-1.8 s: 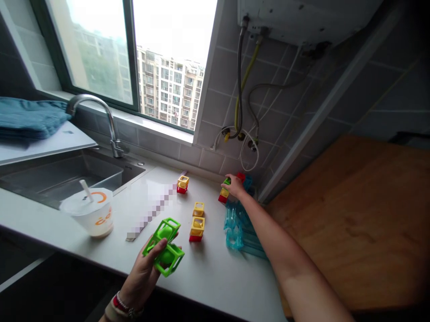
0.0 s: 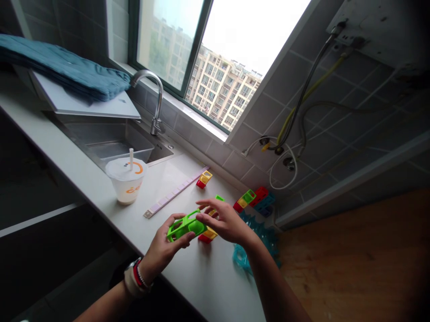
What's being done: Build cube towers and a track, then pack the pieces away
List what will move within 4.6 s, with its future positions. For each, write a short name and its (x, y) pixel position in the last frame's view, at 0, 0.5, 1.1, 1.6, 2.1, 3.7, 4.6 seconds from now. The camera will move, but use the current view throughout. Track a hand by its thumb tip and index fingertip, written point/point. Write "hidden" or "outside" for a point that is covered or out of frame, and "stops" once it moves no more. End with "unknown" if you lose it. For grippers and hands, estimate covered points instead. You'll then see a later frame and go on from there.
green cube: (195, 223) (198, 222) (195, 222) (197, 223) (217, 194) (210, 170) (210, 170)
green cube: (177, 231) (181, 231) (178, 231) (179, 231) (175, 225) (194, 198) (218, 188)
left hand: (194, 232)/(187, 219) (194, 234)/(192, 220) (191, 236)/(189, 220) (192, 238)/(190, 221) (186, 230)/(183, 217) (202, 207)/(200, 194) (215, 197)/(225, 192)
right hand: (197, 217)/(194, 206) (195, 231)/(195, 212) (194, 234)/(191, 214) (195, 236)/(194, 215) (213, 193)/(216, 187) unknown

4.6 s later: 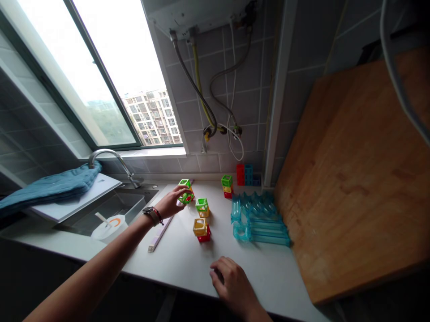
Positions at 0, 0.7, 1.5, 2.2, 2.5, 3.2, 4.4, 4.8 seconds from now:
green cube: (185, 196) (197, 222) (180, 202) stops
yellow and red cube stack: (202, 230) (202, 230) (186, 217) (182, 216) stops
left hand: (187, 205)/(193, 195) (189, 229)/(207, 221) (186, 212)/(184, 197) (183, 201)/(181, 206) (223, 216)/(217, 225) stops
right hand: (214, 274)/(210, 273) (214, 273)/(210, 272) (215, 272)/(212, 270) (216, 274)/(212, 268) (217, 254)/(212, 252) (237, 170)/(239, 166) (239, 177)/(240, 175) (240, 181)/(244, 179)

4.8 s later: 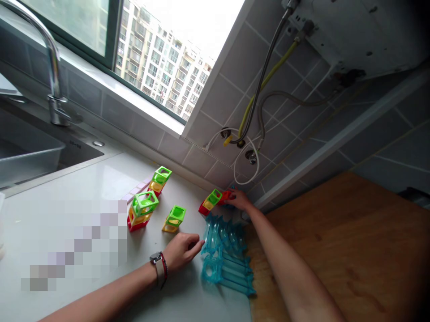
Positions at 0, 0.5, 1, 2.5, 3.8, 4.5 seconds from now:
orange cube: hidden hidden (221, 203) (228, 191) (217, 192) (217, 192)
orange cube: (228, 195) (227, 195) (228, 195) (210, 244) (225, 206) (166, 168)
left hand: (205, 242)/(192, 253) (205, 242)/(192, 253) (205, 242)/(192, 252) (206, 255)/(205, 248) (211, 257)/(209, 235) (208, 251)/(208, 243)
right hand: (224, 202)/(229, 202) (225, 200)/(228, 200) (227, 189)/(228, 187) (224, 189)/(228, 195) (225, 206)/(227, 192) (178, 188)/(184, 177)

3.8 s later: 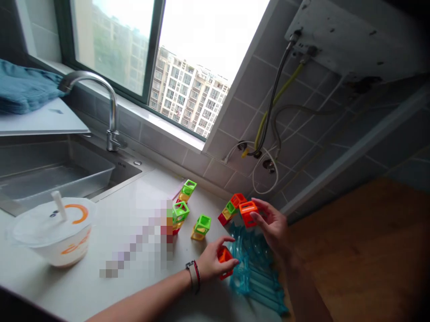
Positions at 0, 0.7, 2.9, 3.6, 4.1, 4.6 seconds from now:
orange cube: (249, 214) (193, 180) stops
orange cube: (224, 261) (223, 255) (208, 218) stops
purple cube: hidden hidden hidden (251, 211) (251, 211) (250, 229)
blue cube: hidden hidden (248, 210) (248, 226) (234, 253) (231, 245)
blue cube: hidden hidden (260, 206) (261, 223) (226, 257) (224, 253)
left hand: (239, 264)/(235, 243) (236, 257)/(235, 251) (234, 256)/(232, 263) (237, 258)/(232, 235) (228, 263)/(235, 245) (235, 261)/(234, 239)
right hand: (250, 214)/(249, 200) (205, 198)/(209, 188) (255, 207)/(256, 207) (253, 229)/(252, 226) (261, 206)/(254, 207) (252, 204)/(254, 202)

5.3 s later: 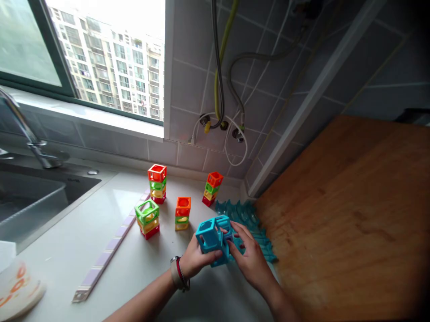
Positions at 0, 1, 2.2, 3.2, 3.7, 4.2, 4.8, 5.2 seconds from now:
purple cube: (229, 238) (188, 193) (184, 198) stops
blue cube: (223, 225) (218, 227) (223, 169) (217, 172) stops
blue cube: (208, 235) (207, 227) (208, 225) (226, 272) (134, 200) (144, 202) stops
blue cube: (214, 253) (209, 244) (212, 242) (243, 254) (209, 312) (207, 313) (189, 259) (178, 236)
left hand: (221, 253)/(225, 233) (217, 241)/(220, 228) (218, 239)/(221, 226) (231, 293)/(234, 269) (148, 205)/(129, 186) (157, 220)/(134, 201) (172, 271)/(168, 270) (170, 273)/(169, 272)
right hand: (227, 241)/(226, 224) (184, 201)/(179, 186) (218, 168)/(224, 160) (252, 254)/(242, 244) outside/(205, 299) outside/(205, 301) (189, 270)/(192, 243) (177, 261)/(179, 263)

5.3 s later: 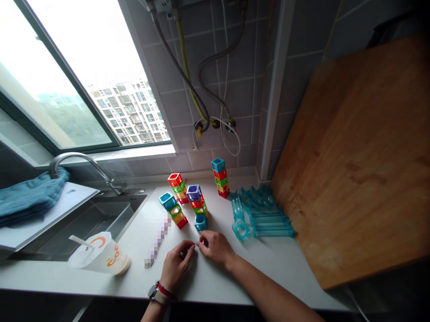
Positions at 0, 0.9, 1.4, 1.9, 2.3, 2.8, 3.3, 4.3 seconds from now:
translucent teal curved track piece: (238, 207) (238, 207) (238, 207) (237, 210) (239, 206) (242, 206) (209, 264) (208, 279)
left hand: (196, 247)/(197, 247) (186, 245)/(187, 246) (187, 251)/(190, 252) (185, 253)/(190, 254) (184, 254)/(190, 255) (188, 255)/(193, 254) (201, 267)/(203, 250) (200, 277)/(202, 264)
right hand: (199, 244)/(201, 245) (196, 245)/(198, 249) (198, 245)/(199, 248) (234, 210)/(239, 202) (235, 206)/(242, 199) (245, 210)/(252, 204) (209, 277)/(208, 255) (203, 276)/(203, 266)

